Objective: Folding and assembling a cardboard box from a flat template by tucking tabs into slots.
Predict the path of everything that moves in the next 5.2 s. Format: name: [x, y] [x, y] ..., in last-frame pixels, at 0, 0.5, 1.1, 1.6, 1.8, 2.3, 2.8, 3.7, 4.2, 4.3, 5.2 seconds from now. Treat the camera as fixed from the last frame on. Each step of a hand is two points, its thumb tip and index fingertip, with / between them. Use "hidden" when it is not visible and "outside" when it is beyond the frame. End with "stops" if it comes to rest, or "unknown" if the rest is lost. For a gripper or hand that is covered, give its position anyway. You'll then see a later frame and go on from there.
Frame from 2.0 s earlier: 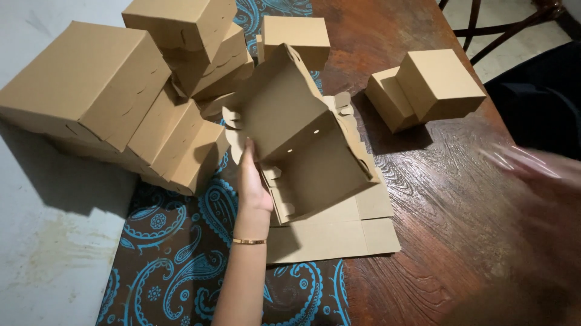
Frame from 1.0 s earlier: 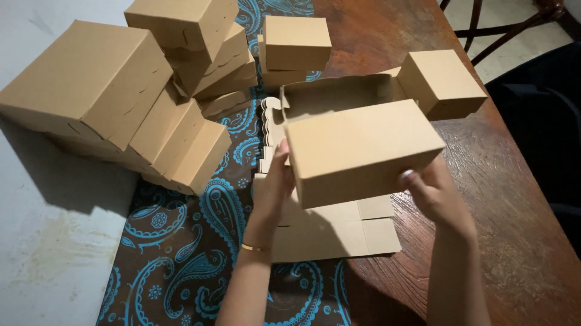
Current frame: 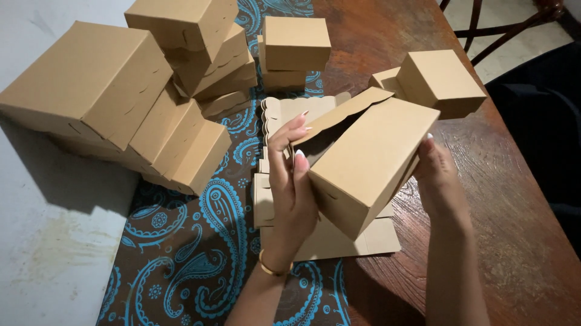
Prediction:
folded brown cardboard box: [365, 158] [354, 156] [362, 144] [368, 142] [369, 140] [381, 134] [353, 172] [339, 60] [295, 26] [287, 30] [292, 77]
left hand: [296, 156]/[304, 135] [298, 165]/[304, 141] [315, 169]/[318, 146] [327, 172]/[330, 149] [331, 173]/[334, 151] [364, 182]/[351, 153] [321, 161]/[312, 125] [229, 138]/[226, 108] [234, 139]/[233, 112] [231, 138]/[229, 113] [231, 138]/[234, 117]
right hand: [428, 150]/[399, 144] [399, 146]/[398, 113] [348, 180]/[365, 143] [345, 177]/[356, 177] [345, 175]/[353, 179] [362, 190]/[351, 156] [383, 155]/[415, 105] [355, 95]/[383, 52] [327, 52]/[323, 43] [320, 61]/[320, 49] [303, 100]/[337, 52]

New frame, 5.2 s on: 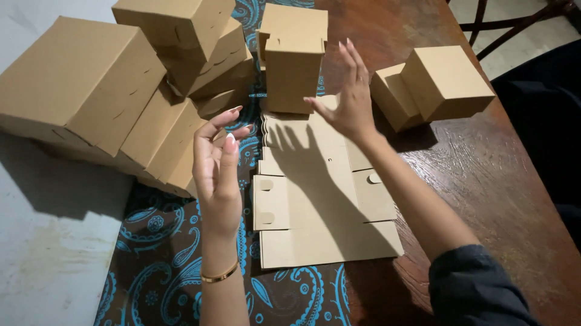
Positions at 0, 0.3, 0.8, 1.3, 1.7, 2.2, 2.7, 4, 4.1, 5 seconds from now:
folded brown cardboard box: [294, 74] [294, 74] [296, 92] [491, 27] [446, 52] [447, 53] [447, 53] [490, 95] [490, 95] [465, 69]
folded brown cardboard box: [446, 82] [446, 82] [446, 82] [446, 82] [446, 82] [446, 82] [446, 82] [466, 142] [466, 142] [451, 117]
folded brown cardboard box: [395, 100] [395, 100] [395, 100] [395, 100] [395, 100] [395, 100] [395, 100] [409, 134] [409, 134] [401, 118]
left hand: [228, 141]/[232, 119] [228, 140]/[232, 119] [227, 139]/[232, 118] [224, 140]/[229, 117] [222, 139]/[227, 117] [214, 141]/[216, 117] [216, 138]/[217, 114] [214, 141]/[216, 117] [212, 142]/[215, 117] [203, 164]/[202, 127]
right hand: [304, 97]/[340, 47] [302, 92]/[320, 33] [307, 114]/[317, 82] [545, 13]/[536, 27] [494, 45]/[485, 59] [487, 91]/[471, 90] [376, 134]/[403, 126] [416, 164]/[433, 161] [416, 164]/[434, 160] [410, 145]/[423, 145]

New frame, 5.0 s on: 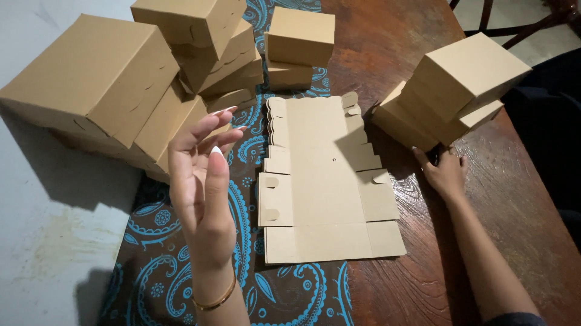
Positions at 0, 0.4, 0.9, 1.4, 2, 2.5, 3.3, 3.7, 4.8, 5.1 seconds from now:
left hand: [215, 157]/[214, 122] [218, 182]/[213, 142] [293, 239]/[271, 198] [293, 254]/[267, 215] [293, 260]/[267, 215] [321, 270]/[310, 216] [293, 276]/[280, 235] [295, 270]/[287, 228] [301, 235]/[296, 207] [320, 241]/[297, 197]
right hand: [413, 148]/[425, 149] [408, 167]/[433, 154] [401, 211]/[406, 187] [386, 253]/[399, 217] [378, 259]/[393, 218] [342, 274]/[340, 229] [361, 272]/[362, 228] [361, 264]/[370, 234] [351, 232]/[356, 223] [348, 237]/[353, 216]

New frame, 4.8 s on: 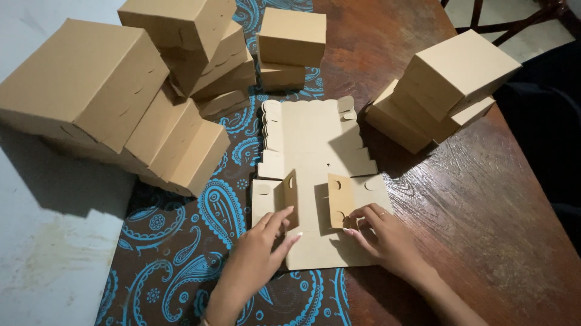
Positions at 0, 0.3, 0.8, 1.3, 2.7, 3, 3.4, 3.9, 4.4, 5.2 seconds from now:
left hand: [296, 237]/[291, 208] [315, 241]/[292, 198] [328, 269]/[313, 214] [328, 268]/[313, 213] [297, 266]/[321, 234] [298, 262]/[320, 234] [300, 260]/[318, 237] [298, 255]/[311, 239] [301, 256]/[302, 244] [315, 272]/[310, 218]
right hand: [347, 232]/[352, 223] [344, 237]/[349, 215] [335, 258]/[336, 210] [334, 272]/[333, 212] [335, 279]/[323, 237] [363, 259]/[328, 234] [367, 255]/[339, 235] [368, 254]/[339, 234] [364, 248]/[336, 230] [345, 260]/[334, 233]

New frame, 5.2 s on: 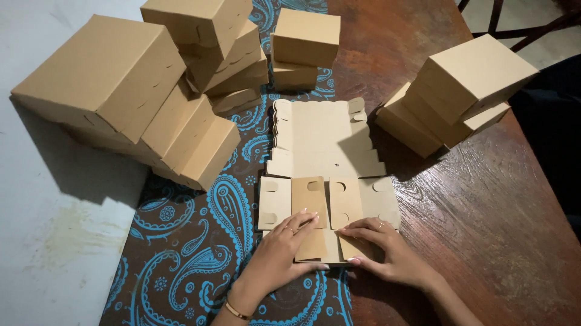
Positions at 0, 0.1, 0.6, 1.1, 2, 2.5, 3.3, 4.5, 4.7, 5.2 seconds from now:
left hand: [320, 271]/[317, 217] [331, 276]/[319, 214] [331, 271]/[323, 214] [298, 229]/[310, 210] [298, 222]/[299, 206] [297, 221]/[302, 204] [297, 221]/[303, 204] [295, 223]/[301, 206] [291, 222]/[296, 205] [292, 220]/[293, 211]
right hand: [350, 261]/[340, 233] [349, 261]/[340, 233] [350, 261]/[344, 222] [350, 256]/[343, 223] [349, 258]/[342, 225] [349, 258]/[341, 226] [345, 272]/[340, 222] stops

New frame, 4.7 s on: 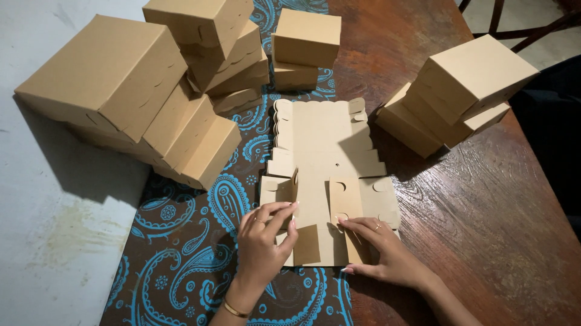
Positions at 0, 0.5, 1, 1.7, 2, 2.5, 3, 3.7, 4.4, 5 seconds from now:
flat cardboard box template: [325, 179] [326, 179] [326, 179] [326, 179] [326, 178] [326, 179] [326, 179] [327, 179] [326, 178] [336, 168]
left hand: [291, 221]/[297, 205] [292, 220]/[293, 211] [292, 219]/[295, 208] [299, 221]/[296, 219] [299, 220]/[295, 218] [299, 221]/[297, 211] [288, 225]/[301, 200] [325, 255]/[309, 204] [322, 246]/[315, 216] [319, 253]/[286, 194]
right hand: [345, 270]/[340, 222] [345, 270]/[340, 222] [345, 271]/[340, 222] [326, 234]/[328, 199] [313, 245]/[305, 211] [313, 243]/[307, 212] [313, 240]/[308, 211] [318, 236]/[317, 214] [370, 250]/[340, 223] [415, 248]/[394, 240]

